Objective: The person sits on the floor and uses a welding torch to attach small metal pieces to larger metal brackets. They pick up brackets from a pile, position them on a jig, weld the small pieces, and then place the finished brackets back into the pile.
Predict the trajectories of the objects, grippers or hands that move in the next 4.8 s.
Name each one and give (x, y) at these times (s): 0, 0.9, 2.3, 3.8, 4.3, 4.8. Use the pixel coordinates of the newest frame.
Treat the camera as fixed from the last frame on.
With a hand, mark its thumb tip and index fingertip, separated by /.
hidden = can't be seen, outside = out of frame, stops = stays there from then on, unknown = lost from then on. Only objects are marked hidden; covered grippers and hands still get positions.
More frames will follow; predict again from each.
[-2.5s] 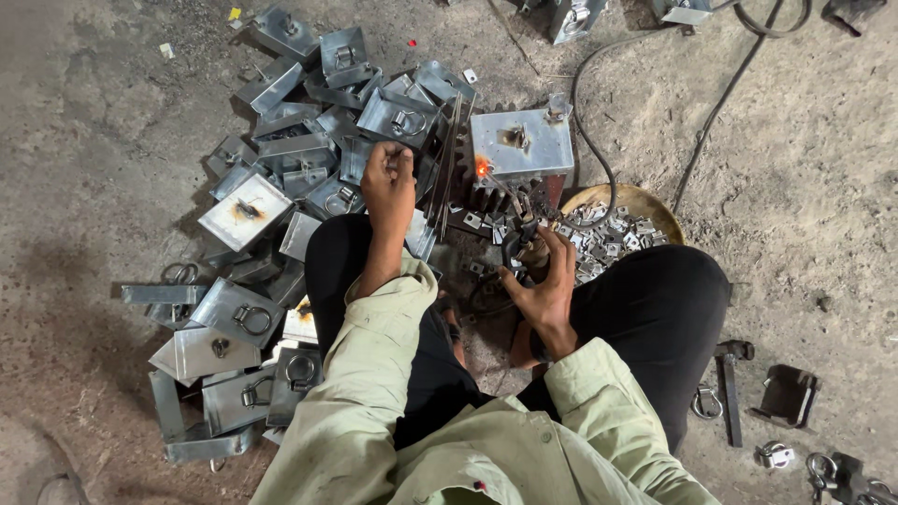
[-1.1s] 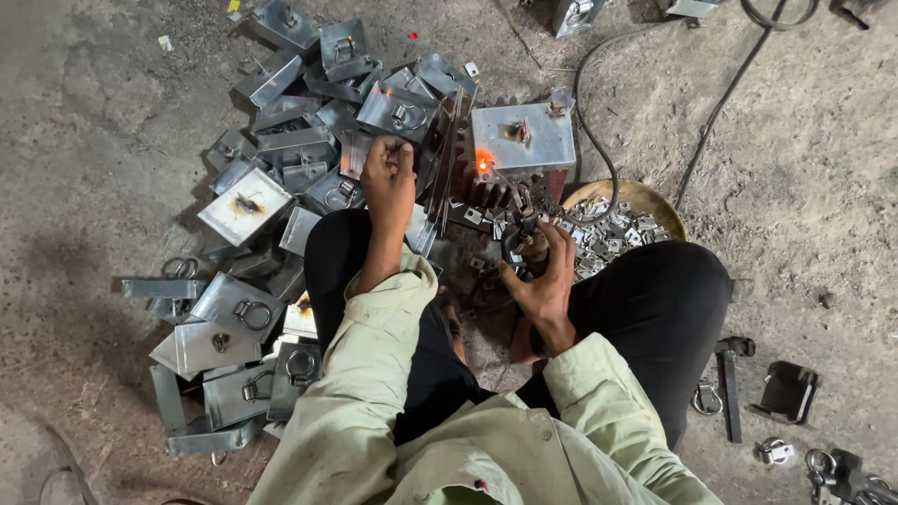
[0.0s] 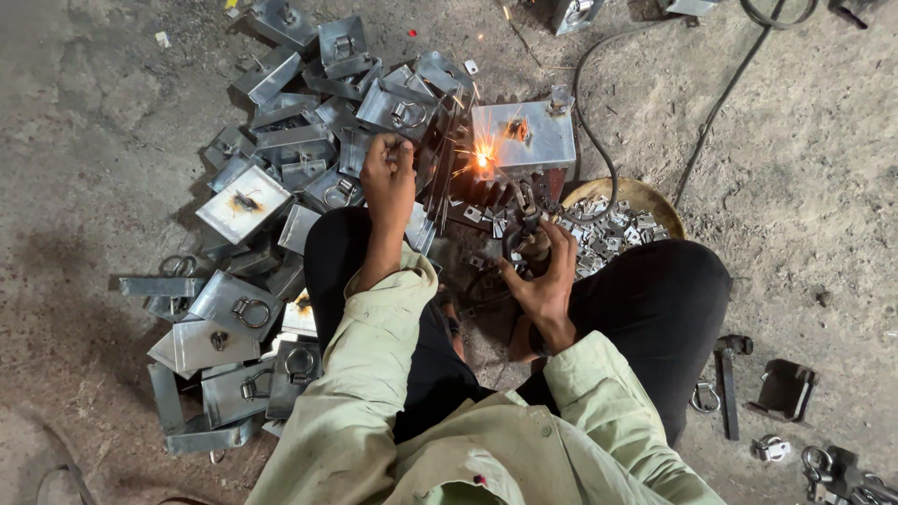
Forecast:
right hand: (503, 261)/(546, 221) (502, 263)/(542, 222) (500, 265)/(540, 224) (503, 266)/(542, 225) (509, 253)/(564, 222) (499, 263)/(541, 225)

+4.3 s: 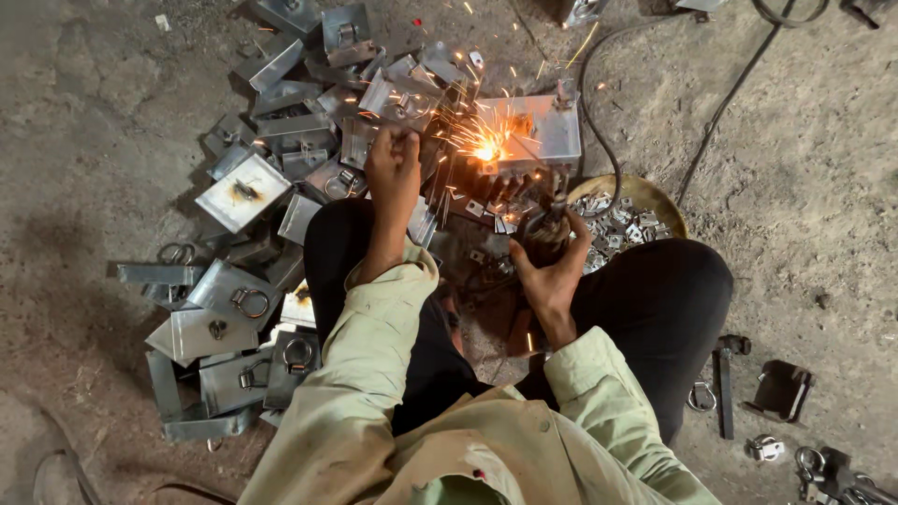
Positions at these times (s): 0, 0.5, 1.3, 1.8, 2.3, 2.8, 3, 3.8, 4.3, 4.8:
right hand: (513, 245)/(569, 215) (502, 255)/(546, 217) (502, 257)/(546, 218) (502, 260)/(544, 219) (506, 256)/(550, 219) (504, 257)/(548, 218) (503, 257)/(547, 218) (510, 255)/(562, 219) (503, 257)/(544, 216) (503, 256)/(544, 216)

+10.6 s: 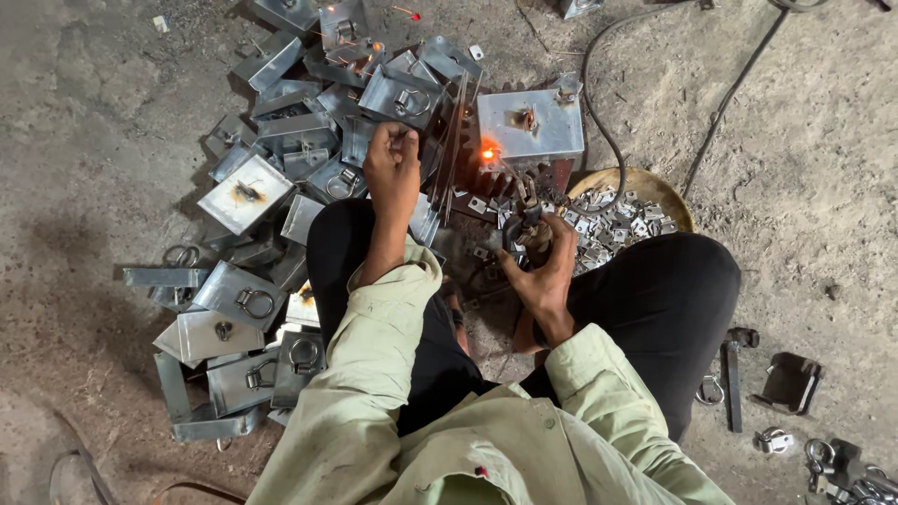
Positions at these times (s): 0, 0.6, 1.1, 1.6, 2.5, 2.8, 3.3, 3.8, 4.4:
welding electrode holder: (532, 226) (530, 225) (529, 226) (536, 224) (597, 230) (591, 232) (590, 229) (593, 231) (609, 231)
metal bracket with ring: (530, 125) (530, 125) (530, 125) (530, 125) (530, 125) (530, 125) (519, 118) (517, 129) (493, 138)
left hand: (415, 132)/(409, 134) (416, 133)/(410, 133) (413, 132)/(408, 128) (413, 132)/(409, 133) (414, 122)/(420, 130) (411, 108)/(430, 120) (445, 74)/(451, 83) (452, 86)/(456, 111) (436, 162)/(446, 170)
right hand: (502, 250)/(546, 213) (502, 252)/(542, 215) (501, 251)/(544, 213) (506, 248)/(550, 210) (606, 233)/(617, 216) (609, 237)/(583, 219) (612, 236)/(581, 221) (613, 236)/(582, 220) (637, 239)/(607, 219)

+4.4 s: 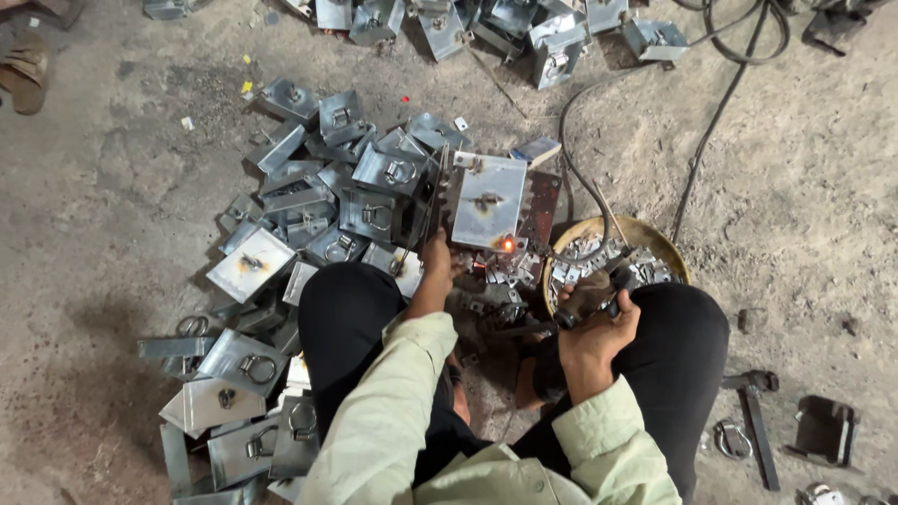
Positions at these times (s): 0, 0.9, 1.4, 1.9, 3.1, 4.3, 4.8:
metal bracket with ring: (490, 203) (488, 210) (488, 212) (490, 210) (502, 199) (474, 205) (506, 214)
left hand: (439, 228)/(450, 234) (453, 245)/(462, 241) (444, 248)/(452, 245) (452, 239)/(464, 245) (479, 235)/(480, 230) (453, 224)/(454, 218) (478, 255)/(485, 243)
right hand: (628, 295)/(598, 276) (628, 289)/(598, 272) (630, 294)/(603, 275) (628, 289)/(602, 273) (625, 282)/(595, 269) (613, 280)/(605, 275) (618, 280)/(616, 276)

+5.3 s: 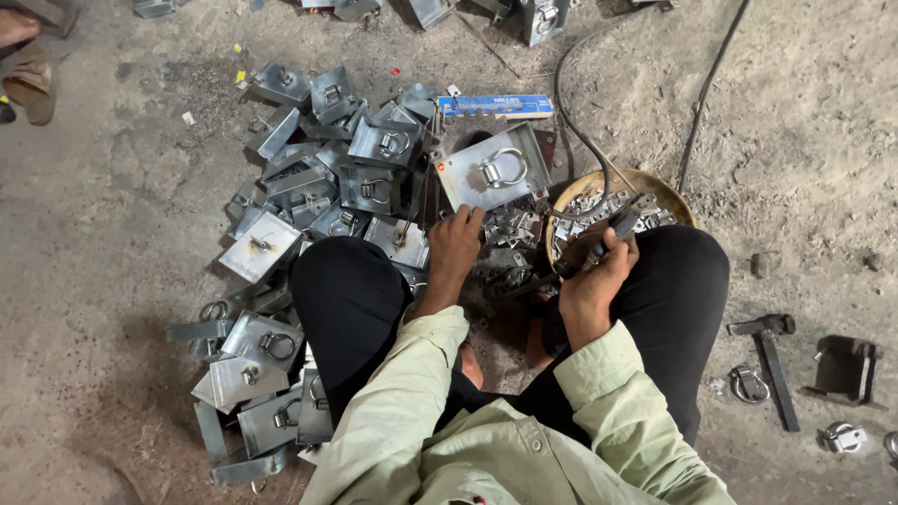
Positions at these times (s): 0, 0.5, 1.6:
metal bracket with ring: (492, 171) (474, 168) hidden
left hand: (469, 225)/(477, 216) (469, 225)/(474, 212) (250, 78)/(198, 49)

